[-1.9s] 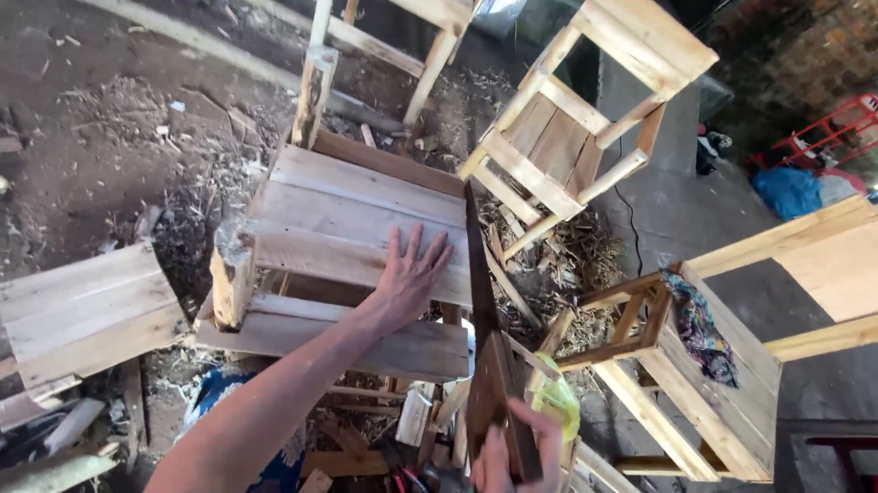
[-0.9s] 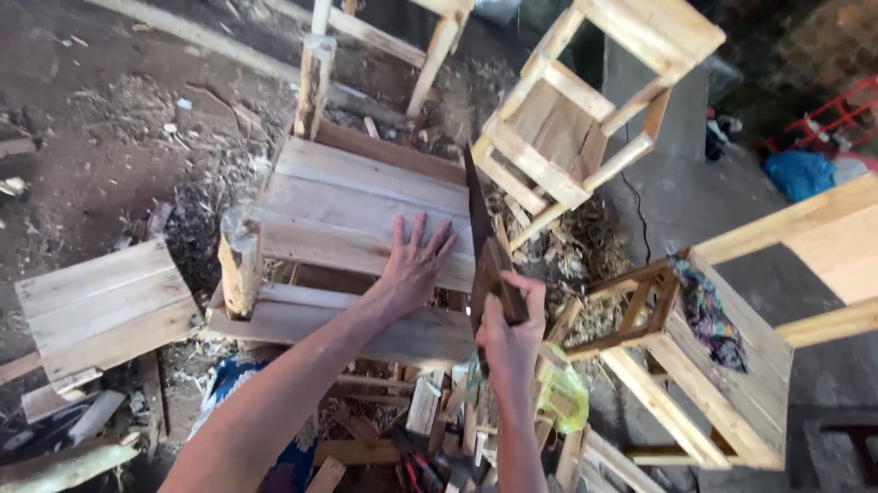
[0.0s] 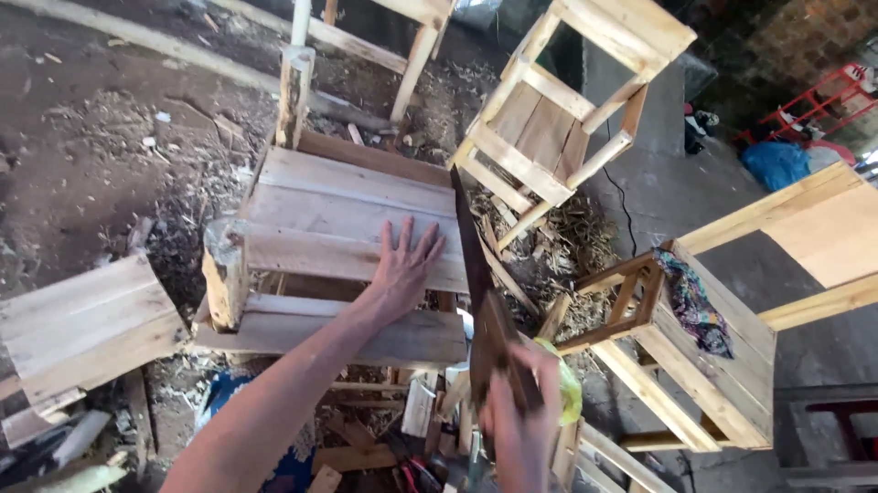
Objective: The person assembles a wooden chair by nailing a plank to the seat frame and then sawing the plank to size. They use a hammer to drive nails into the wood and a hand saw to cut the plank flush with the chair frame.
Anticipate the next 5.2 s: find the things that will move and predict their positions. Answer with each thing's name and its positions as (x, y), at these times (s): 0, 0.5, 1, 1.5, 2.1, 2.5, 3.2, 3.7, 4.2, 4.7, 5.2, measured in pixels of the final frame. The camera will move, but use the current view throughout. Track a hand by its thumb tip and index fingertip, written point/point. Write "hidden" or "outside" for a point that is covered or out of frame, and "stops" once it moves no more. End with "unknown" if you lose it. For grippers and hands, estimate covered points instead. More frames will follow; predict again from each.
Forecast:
hand saw with wooden handle: (483, 290) (484, 319) (477, 255) (479, 262) (486, 278) (484, 268) (490, 272) (493, 237) (490, 249) (500, 266) (500, 248)
left hand: (424, 281)/(448, 236) (424, 279)/(449, 236) (414, 281)/(445, 239) (423, 277)/(449, 236) (429, 282)/(452, 237) (429, 280)/(452, 238) (428, 277)/(455, 236) (428, 283)/(458, 234) (429, 294)/(462, 236) (428, 292)/(464, 235) (436, 297)/(468, 239)
right hand: (491, 374)/(502, 354) (499, 417)/(513, 396) (491, 309)/(497, 292) (487, 325)/(500, 305) (503, 340)/(514, 316) (503, 328)/(514, 306) (510, 338)/(525, 318) (502, 291)/(525, 276) (461, 311)/(472, 309) (483, 309)/(483, 316) (493, 305)/(491, 305)

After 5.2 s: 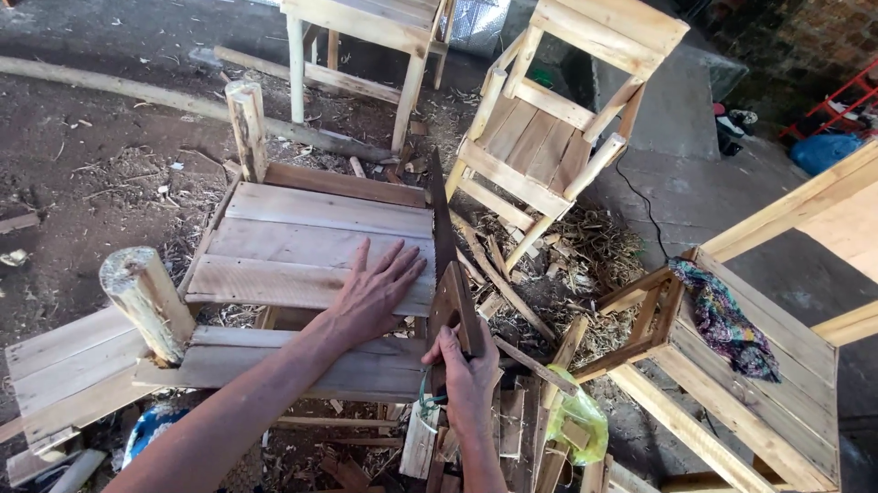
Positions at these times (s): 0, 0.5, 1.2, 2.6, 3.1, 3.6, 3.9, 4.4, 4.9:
hand saw with wooden handle: (449, 267) (437, 265) (433, 263) (423, 268) (423, 266) (415, 267) (411, 302) (421, 328) (415, 274)
left hand: (402, 324)/(426, 259) (399, 317)/(419, 253) (401, 314)/(412, 249) (407, 313)/(427, 265) (391, 312)/(423, 263) (390, 307)/(413, 255) (392, 302)/(413, 251) (383, 294)/(412, 251) (396, 305)/(416, 254)
right hand: (444, 329)/(442, 329) (443, 327)/(437, 347) (441, 324)/(434, 335) (450, 331)/(467, 313) (445, 333)/(458, 315) (426, 333)/(442, 309) (419, 397)/(443, 362) (435, 438)/(457, 400) (430, 328)/(446, 301)

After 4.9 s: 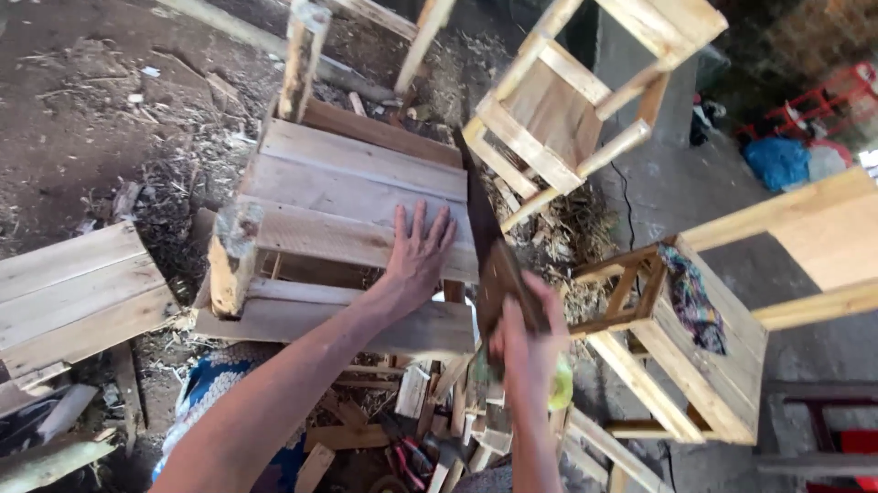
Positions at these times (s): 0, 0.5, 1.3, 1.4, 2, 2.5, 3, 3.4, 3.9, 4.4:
hand saw with wooden handle: (491, 249) (491, 245) (494, 257) (510, 299) (491, 239) (498, 271) (500, 323) (498, 312) (491, 322) (495, 324)
left hand: (432, 267)/(459, 220) (443, 274)/(463, 221) (434, 268)/(461, 222) (438, 264)/(461, 221) (433, 269)/(465, 223) (435, 268)/(466, 225) (433, 273)/(468, 227) (433, 263)/(469, 224) (414, 268)/(471, 244) (420, 268)/(470, 242)
right hand: (505, 303)/(519, 278) (501, 301)/(515, 278) (510, 328)/(525, 298) (539, 393)/(558, 359) (498, 295)/(517, 273) (512, 351)/(532, 321) (513, 422)/(531, 398) (505, 403)/(519, 384) (489, 418)/(508, 398) (503, 417)/(525, 394)

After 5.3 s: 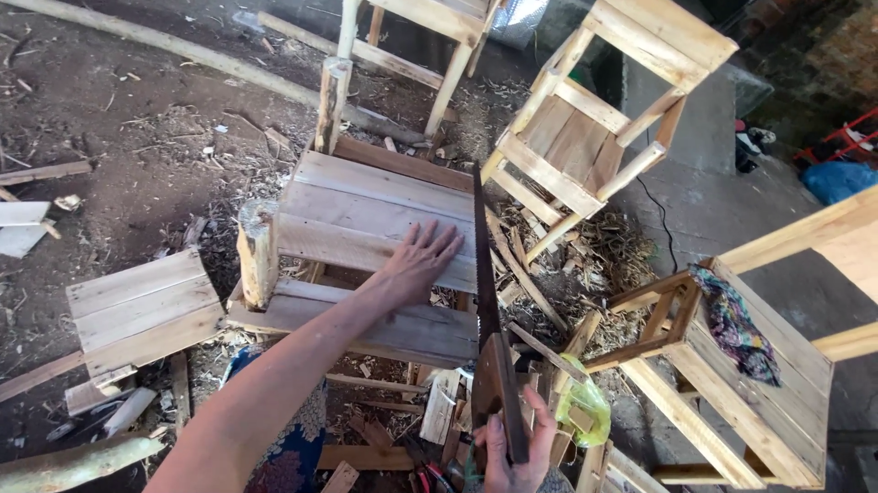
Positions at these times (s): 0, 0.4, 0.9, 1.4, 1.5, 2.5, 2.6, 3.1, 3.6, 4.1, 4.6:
hand saw with wooden handle: (490, 322) (534, 332) (528, 352) (518, 356) (512, 348) (529, 287) (514, 281) hidden hidden hidden hidden
left hand: (421, 276)/(464, 236) (421, 276)/(465, 235) (414, 284)/(422, 241) (143, 169)/(185, 173) (188, 155)/(194, 122) (303, 208)/(293, 183) (304, 209)/(292, 183) (284, 175)/(294, 178) (294, 206)/(295, 187) (290, 200)/(290, 187) (246, 237)/(247, 227)
right hand: (496, 417)/(525, 392) (517, 430)/(527, 411) (524, 414)/(529, 402) (520, 417)/(523, 403) (514, 415)/(516, 404) (543, 303)/(541, 292) (532, 280)/(526, 272) (479, 270)/(483, 252) stops

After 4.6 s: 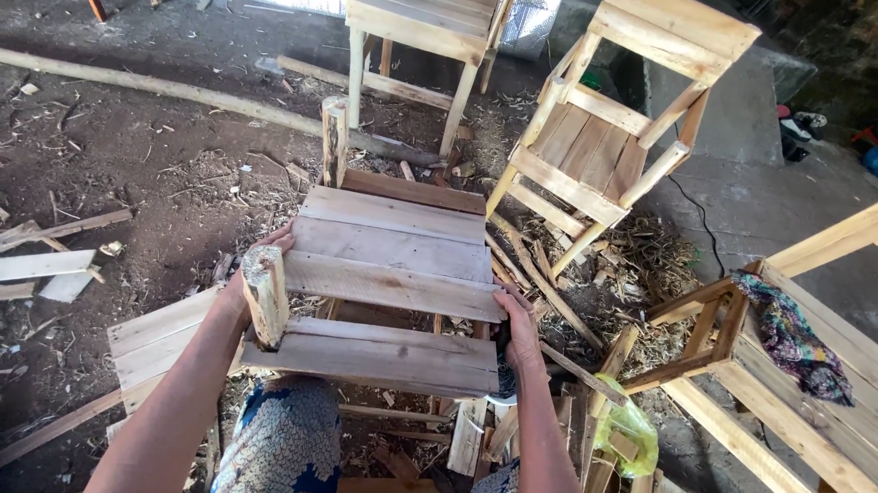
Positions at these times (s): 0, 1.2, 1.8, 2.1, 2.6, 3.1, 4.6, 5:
hand saw with wooden handle: hidden hidden (502, 349) (502, 349) (502, 349) (501, 328) (489, 333) (497, 361)
left hand: (255, 277)/(258, 267) (168, 288)/(175, 287) (218, 218)/(224, 226) (122, 220)/(69, 193) (456, 268)/(453, 238) stops
right hand: (493, 296)/(495, 282) (494, 293)/(495, 280) (494, 297)/(496, 285) (493, 301)/(495, 288) (503, 299)/(510, 287) (503, 411)/(521, 364) (488, 420)/(508, 371) (499, 463)/(536, 398)

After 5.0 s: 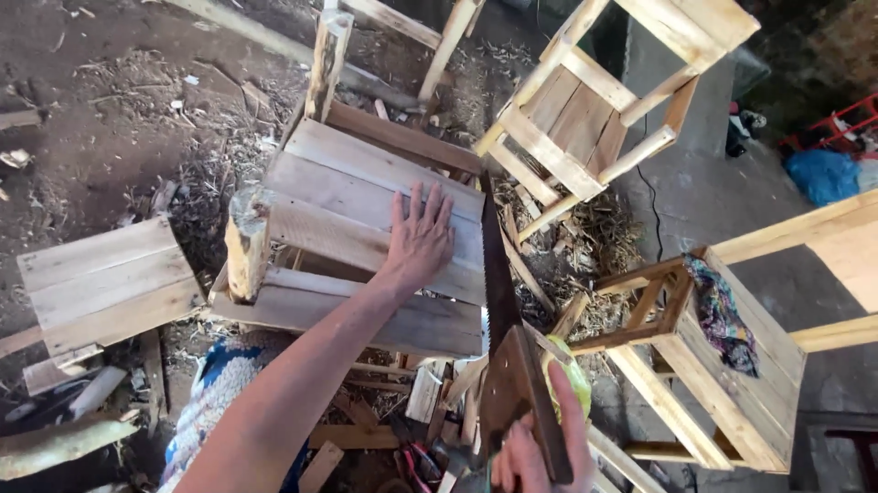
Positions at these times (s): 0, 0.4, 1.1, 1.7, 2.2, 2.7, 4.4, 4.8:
hand saw with wooden handle: (503, 322) (516, 286) (513, 322) (511, 309) (510, 316) (502, 325) (484, 347) (489, 322)
left hand: (455, 227)/(451, 193) (460, 230)/(457, 194) (458, 229)/(456, 193) (456, 225)/(458, 191) (412, 259)/(469, 223) (445, 273)/(476, 218) (442, 258)/(470, 214) (435, 255)/(468, 215)
right hand: (514, 421)/(548, 361) (538, 361)/(559, 304) (527, 429)/(554, 377) (519, 388)/(539, 346) (518, 405)/(542, 366) (497, 420)/(526, 381) (485, 459)/(512, 420) (491, 430)/(516, 391)

